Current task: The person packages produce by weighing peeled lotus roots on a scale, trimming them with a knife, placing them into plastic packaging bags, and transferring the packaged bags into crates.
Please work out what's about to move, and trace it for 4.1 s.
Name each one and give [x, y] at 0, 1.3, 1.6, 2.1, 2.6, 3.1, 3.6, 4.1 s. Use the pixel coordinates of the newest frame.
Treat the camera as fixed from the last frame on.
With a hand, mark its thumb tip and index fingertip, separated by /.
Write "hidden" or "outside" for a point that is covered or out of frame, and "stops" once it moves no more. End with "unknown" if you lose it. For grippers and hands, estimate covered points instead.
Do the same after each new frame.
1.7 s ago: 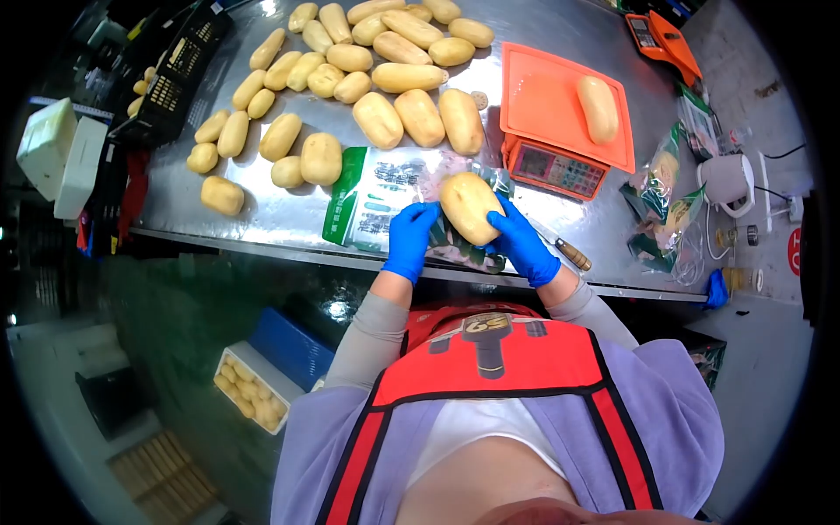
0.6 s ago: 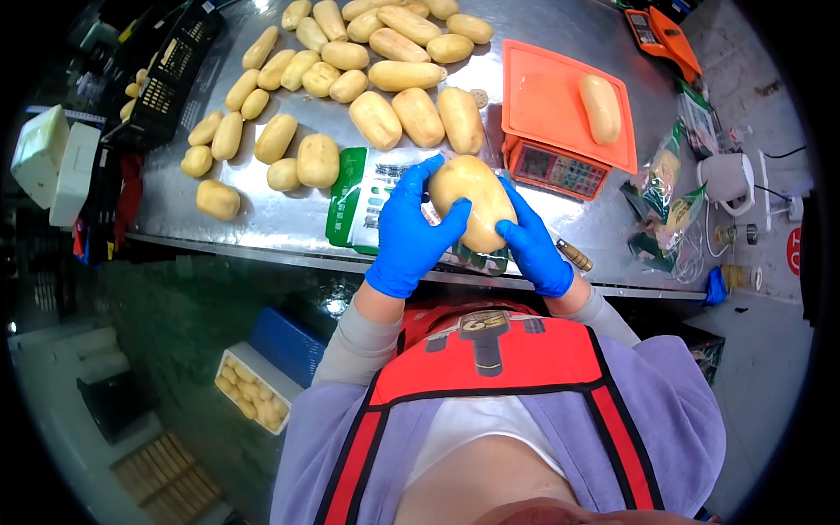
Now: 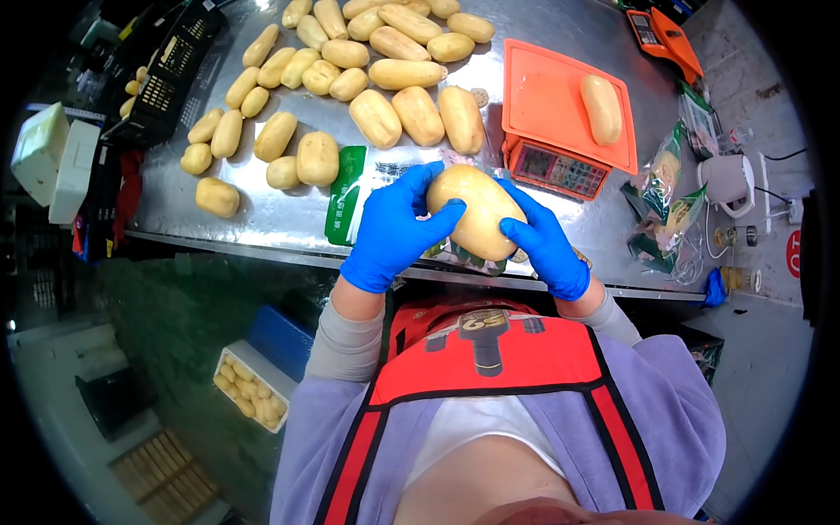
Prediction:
large plump peeled lotus root: [476, 211] [474, 217] [455, 214] [358, 174] [118, 59] hidden hidden hidden
short round peeled lotus root: [416, 8] [416, 8] [416, 8] [416, 8] [416, 8] [416, 8] [384, 16] [340, 30]
left hand: [453, 204]/[442, 175] [467, 216]/[444, 187] [437, 209]/[424, 181] [350, 188]/[367, 178] [121, 65]/[134, 57] [234, 142]/[240, 136] [239, 167]/[241, 163] [260, 131]/[268, 125]
right hand: [506, 219]/[491, 184] [499, 221]/[488, 192] [480, 216]/[469, 190] [384, 187]/[388, 161] [404, 171]/[405, 164] [432, 21]/[435, 22] [401, 1]/outside [336, 34]/[351, 13]

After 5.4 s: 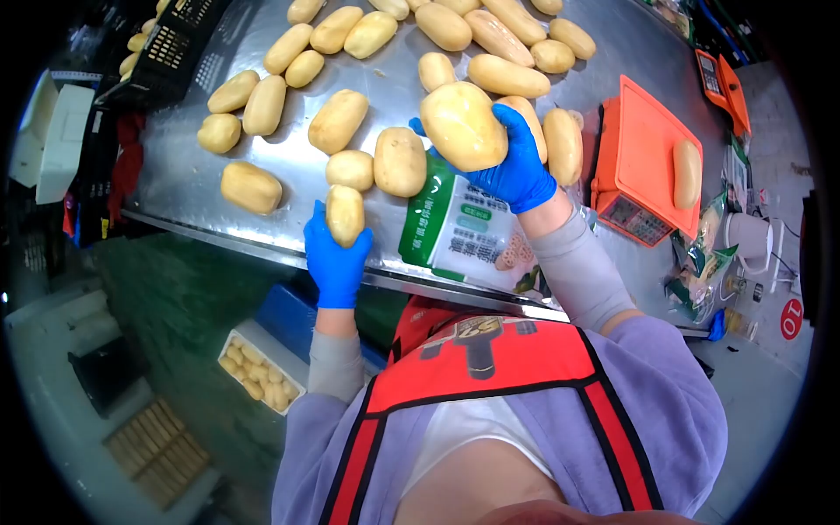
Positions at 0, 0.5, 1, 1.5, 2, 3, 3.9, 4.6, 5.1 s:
short round peeled lotus root: [463, 126] [529, 207] [600, 231] [606, 246] [553, 271] [526, 229] [500, 225] [490, 198] [662, 123]
stubby blemished peeled lotus root: [345, 214] [377, 229] stops
long peeled lotus root: [686, 175] [686, 175] [686, 175] [686, 175] [686, 175] [686, 175] [686, 175] [686, 175] [695, 241]
green and clear plastic bag: [483, 234] [483, 234] [496, 226] [504, 228] [504, 229] [495, 223] [512, 243] [510, 242] [678, 168]
left hand: [364, 230]/[324, 202] [397, 258]/[349, 236] [560, 275]/[550, 255] [533, 254]/[530, 251] [533, 259]/[531, 256] [572, 292]/[571, 288] [480, 266]/[466, 263] [486, 249]/[488, 243] [674, 179]/[672, 177]
right hand: [500, 106]/[452, 98] [557, 202]/[531, 188] [625, 236]/[602, 219] [631, 258]/[611, 239] [574, 271]/[558, 256] [559, 249]/[541, 237] [537, 269]/[521, 241] [670, 265]/[664, 236] [682, 252]/[706, 236]

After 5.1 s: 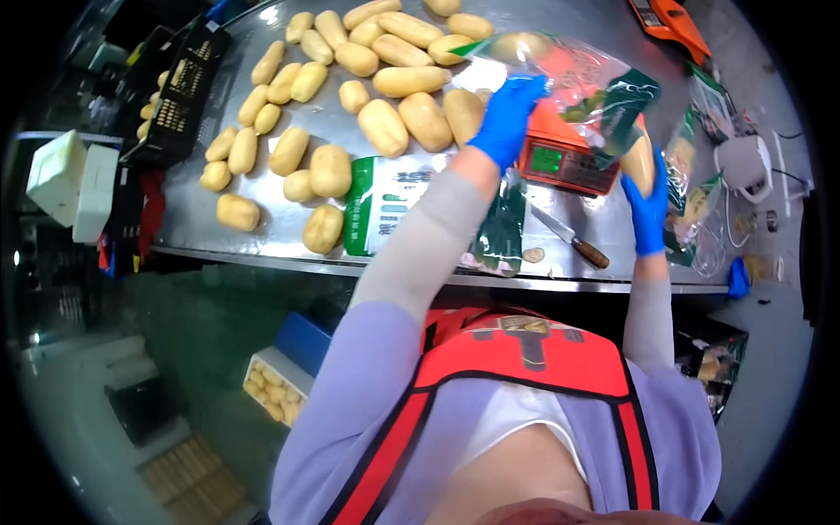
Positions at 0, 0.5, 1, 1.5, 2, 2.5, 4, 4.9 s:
short round peeled lotus root: [520, 50] [530, 83] [532, 86] [532, 86] [532, 86] [532, 86] [532, 86] [507, 82]
long peeled lotus root: [638, 160] [625, 223] stops
oblong peeled lotus root: [289, 150] [289, 150] [289, 146] [280, 148] [432, 169] [538, 177] [609, 89] [604, 186]
green and clear plastic bag: [564, 85] [554, 114] [555, 114] [555, 114] [555, 114] [555, 114] [555, 114] [516, 112]
left hand: [538, 89]/[543, 90] [548, 127]/[552, 134] [299, 147]/[274, 138] [290, 149]/[271, 142] [420, 198]/[416, 121] [452, 166]/[450, 146] [422, 215]/[423, 205] [500, 138]/[504, 131]
right hand: [624, 177]/[653, 152] [615, 243]/[642, 218] [627, 239]/[648, 225] [632, 235]/[653, 222] [461, 207]/[463, 137] [587, 170]/[533, 163] [604, 105]/[629, 87] [637, 198]/[599, 184]

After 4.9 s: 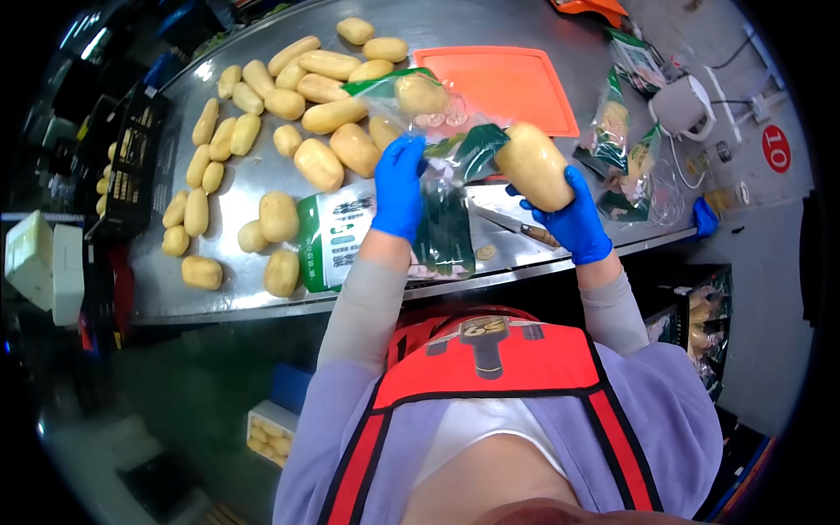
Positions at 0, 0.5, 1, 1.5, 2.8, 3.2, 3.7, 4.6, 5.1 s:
short round peeled lotus root: [420, 94] [322, 255] [343, 259] [336, 224] [311, 223] [286, 221] hidden hidden hidden
oblong peeled lotus root: [533, 167] [428, 236] [421, 254] [420, 241] [356, 233] [311, 197] [523, 213] [697, 316] hidden
green and clear plastic bag: [433, 121] [351, 250] [370, 256] [374, 229] [367, 224] [316, 200] [530, 233] [698, 314] hidden
left hand: [420, 148]/[424, 141] [373, 262]/[375, 255] [396, 273]/[401, 274] [403, 256]/[416, 266] [391, 266]/[399, 271] [310, 224]/[321, 218] [537, 238]/[543, 257] [418, 184]/[424, 188] [377, 222]/[381, 223]
right hand: [565, 169]/[527, 167] [453, 221]/[432, 234] [430, 238]/[420, 231] [435, 225]/[423, 228] [387, 257]/[387, 249] [384, 206]/[385, 169] [546, 251]/[539, 222] [709, 335]/[708, 336] [701, 266]/[706, 261]

